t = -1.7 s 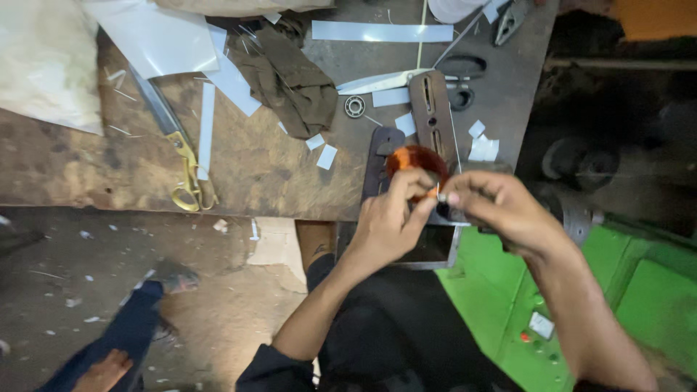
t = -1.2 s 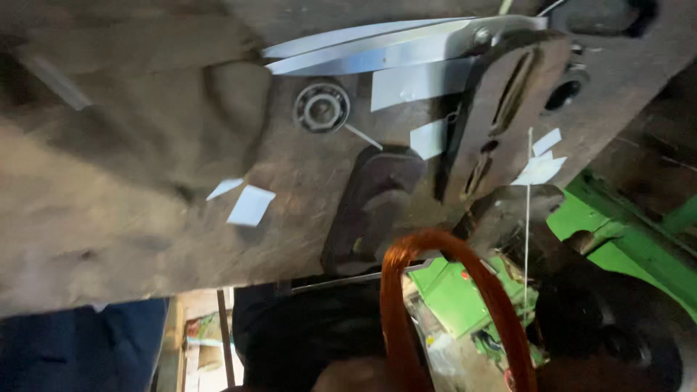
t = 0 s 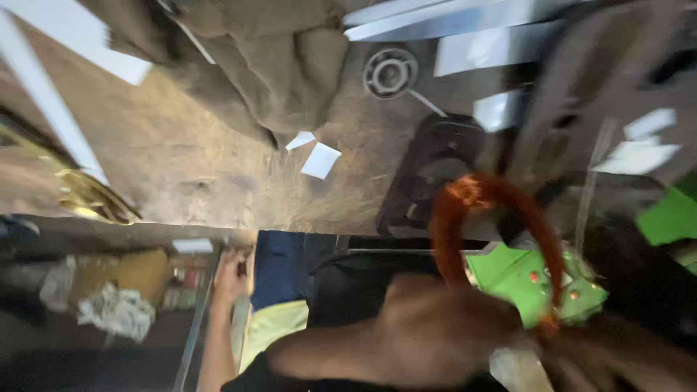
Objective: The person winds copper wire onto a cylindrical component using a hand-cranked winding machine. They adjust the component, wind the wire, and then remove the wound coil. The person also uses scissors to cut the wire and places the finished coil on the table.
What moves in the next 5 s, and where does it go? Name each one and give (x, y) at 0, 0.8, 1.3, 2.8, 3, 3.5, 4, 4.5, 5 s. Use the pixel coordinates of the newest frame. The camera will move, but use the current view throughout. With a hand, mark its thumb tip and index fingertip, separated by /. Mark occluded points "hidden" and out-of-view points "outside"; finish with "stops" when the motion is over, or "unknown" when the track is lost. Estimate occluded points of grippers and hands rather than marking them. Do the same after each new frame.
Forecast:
copper wire coil: (498, 256) (541, 303) (563, 329) (583, 362) (585, 338) (567, 344) (567, 347) (552, 326) (552, 333)
white tying string: (588, 196) (684, 310) (691, 338) (693, 366) (665, 341) (657, 344) (641, 342) (609, 332) hidden
left hand: (371, 276)/(375, 260) (512, 339)/(514, 325) (533, 368)/(535, 354) (588, 366)/(609, 359) (562, 343)/(580, 338) (557, 339)/(573, 333) outside (564, 348)/(592, 359) (553, 364)/(598, 377)
right hand: (513, 303)/(521, 282) (571, 364)/(586, 343) (587, 375)/(595, 348) outside/(630, 389) (600, 390)/(605, 377) outside (562, 343)/(556, 328) (547, 341)/(554, 333) (535, 346)/(546, 333)

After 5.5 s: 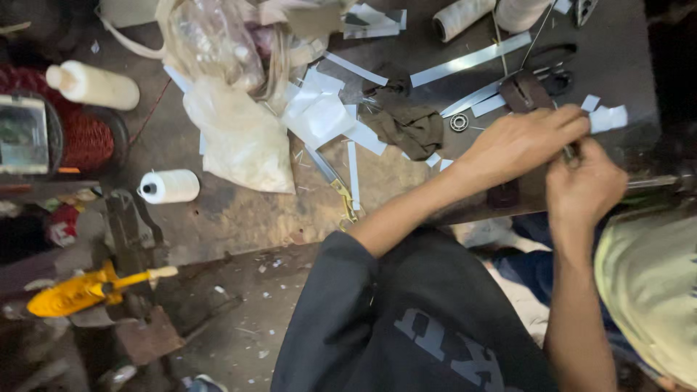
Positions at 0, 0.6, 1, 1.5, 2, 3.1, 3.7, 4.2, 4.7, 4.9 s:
copper wire coil: (564, 147) (534, 117) (573, 116) (580, 124) (578, 126) (633, 131) stops
black-handled scissors: (512, 85) (512, 85) (512, 85) (512, 85) (512, 85) outside (684, 136) (653, 215) (568, 196) (587, 187)
white tying string: hidden hidden (626, 102) (662, 128) (658, 128) (675, 130) (687, 143) outside stops
left hand: (556, 148)/(576, 126) (543, 145)/(543, 121) (543, 158)/(575, 139) (555, 166)/(580, 148) (578, 172)/(592, 171) (639, 185)/(615, 185) (633, 174)/(595, 176) (624, 192)/(598, 185) (617, 209)/(606, 201) (618, 207)/(609, 197)
right hand: (564, 152)/(568, 140) (560, 116)/(570, 115) (598, 155)/(602, 152) (605, 185)/(611, 177) (602, 187)/(604, 177) outside outside (663, 231)/(670, 218) (639, 198)/(635, 180) (640, 199)/(647, 183)

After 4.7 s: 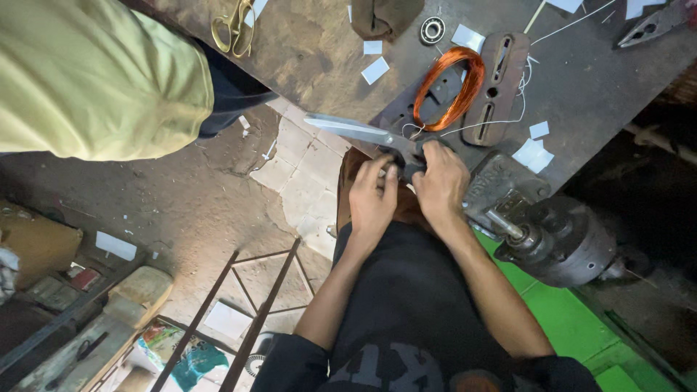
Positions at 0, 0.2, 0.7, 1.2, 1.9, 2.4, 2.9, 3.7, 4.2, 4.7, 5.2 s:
copper wire coil: (449, 89) (449, 89) (449, 89) (449, 89) (449, 89) (449, 89) (449, 89) (410, 111) (417, 108) stops
black-handled scissors: (392, 142) (407, 137) (447, 157) (436, 174) (442, 204) (444, 155) (426, 163) outside (533, 178) (393, 260) (359, 246)
white tying string: (479, 124) (479, 124) (480, 144) (472, 142) (475, 146) (478, 145) (475, 146) (446, 160) stops
left hand: (393, 168)/(391, 156) (396, 167)/(399, 155) (417, 153)/(423, 149) (432, 151)/(413, 147) (397, 148)/(392, 140) (395, 145)/(393, 135) (387, 145)/(383, 136) (374, 140)/(409, 128) (349, 141)/(341, 134) (355, 208)/(360, 201) (341, 225)/(345, 226)
right hand: (422, 168)/(428, 150) (420, 169)/(433, 156) (414, 199)/(424, 196) (407, 216)/(416, 205) (431, 273)/(428, 262) (422, 224)/(408, 212) (397, 223)/(398, 207) (692, 88)/outside (573, 263)/(609, 226) (431, 295)/(439, 280) (415, 260)/(410, 239)

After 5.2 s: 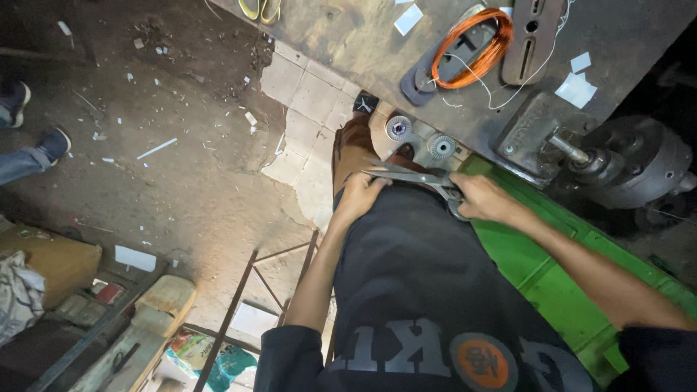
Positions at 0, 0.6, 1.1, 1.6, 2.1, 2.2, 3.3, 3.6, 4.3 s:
copper wire coil: (472, 48) (472, 48) (472, 48) (468, 16) outside outside outside outside hidden
black-handled scissors: (425, 181) (492, 106) (490, 102) (484, 108) (466, 18) (454, 12) hidden hidden hidden
left hand: (386, 177)/(389, 178) (440, 148)/(437, 139) (456, 94)/(457, 92) (441, 32)/(443, 30) outside outside outside outside (415, 161)/(417, 137)
right hand: (462, 204)/(454, 185) (456, 130)/(469, 112) (449, 131)/(457, 120) (471, 125)/(484, 118) (433, 54)/(444, 60) (426, 43)/(438, 50) unknown

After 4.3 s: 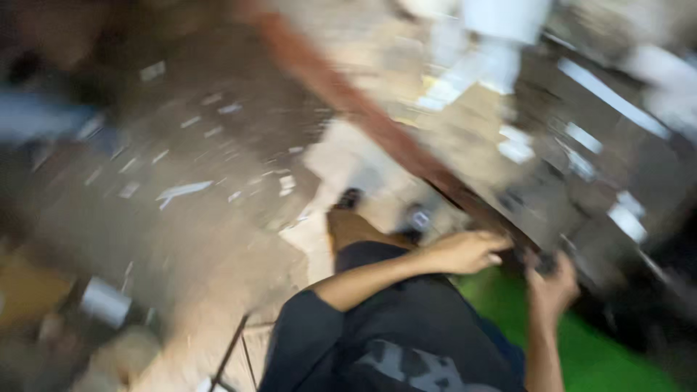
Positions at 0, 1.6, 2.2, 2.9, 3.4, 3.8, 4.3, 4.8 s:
brown slotted former plate: (678, 161) (678, 161) (678, 161) (623, 245) (629, 249) (606, 231) (591, 189) (571, 229)
dark slotted former plate with raised core: (543, 188) (543, 188) (543, 188) (543, 188) (543, 188) (543, 188) (523, 177) (507, 214)
left hand: (498, 260)/(507, 240) outside outside (585, 260)/(606, 253) (619, 181)/(621, 175) (665, 133)/(680, 133) (561, 180)/(573, 162) (554, 219)/(558, 206)
right hand: (535, 255)/(553, 253) outside (581, 284)/(592, 273) (570, 246)/(622, 264) (560, 246)/(596, 263) (541, 226)/(583, 240) (551, 198)/(579, 202) (528, 232)/(533, 235)

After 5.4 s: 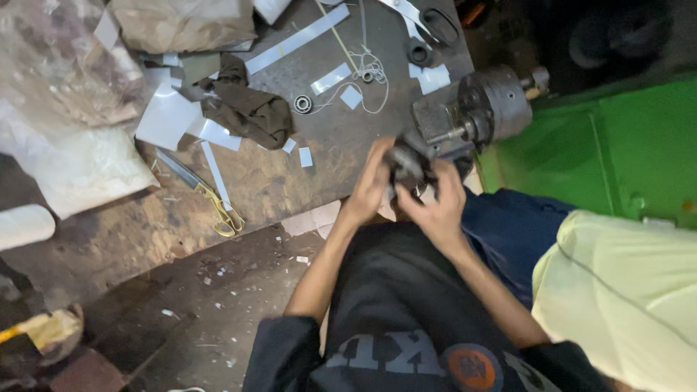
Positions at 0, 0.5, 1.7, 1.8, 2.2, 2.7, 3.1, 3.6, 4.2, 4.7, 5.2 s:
brown slotted former plate: (415, 161) (462, 138) hidden hidden (422, 166) (438, 158) (446, 149) (451, 148) (444, 162) (450, 162) (450, 156)
dark slotted former plate with raised core: (401, 169) (424, 144) hidden hidden (426, 159) (435, 160) (432, 154) (433, 155) (424, 163) (418, 158) (416, 148)
small metal nut: (368, 76) (368, 76) (368, 76) (366, 82) (356, 104) (338, 133) (320, 160) (413, 159) (407, 163) (406, 169) (406, 161)
left hand: (383, 167)/(396, 143) (418, 137)/(439, 117) (358, 139)/(360, 123) (352, 142)/(351, 136) (357, 126)/(350, 108) (339, 136)/(330, 118) (334, 166)/(326, 153) (407, 169)/(405, 154) (403, 173)/(401, 150) (407, 178)/(403, 165) (394, 166)/(397, 154)
right hand: (398, 189)/(426, 165) (427, 159)/(462, 146) unknown

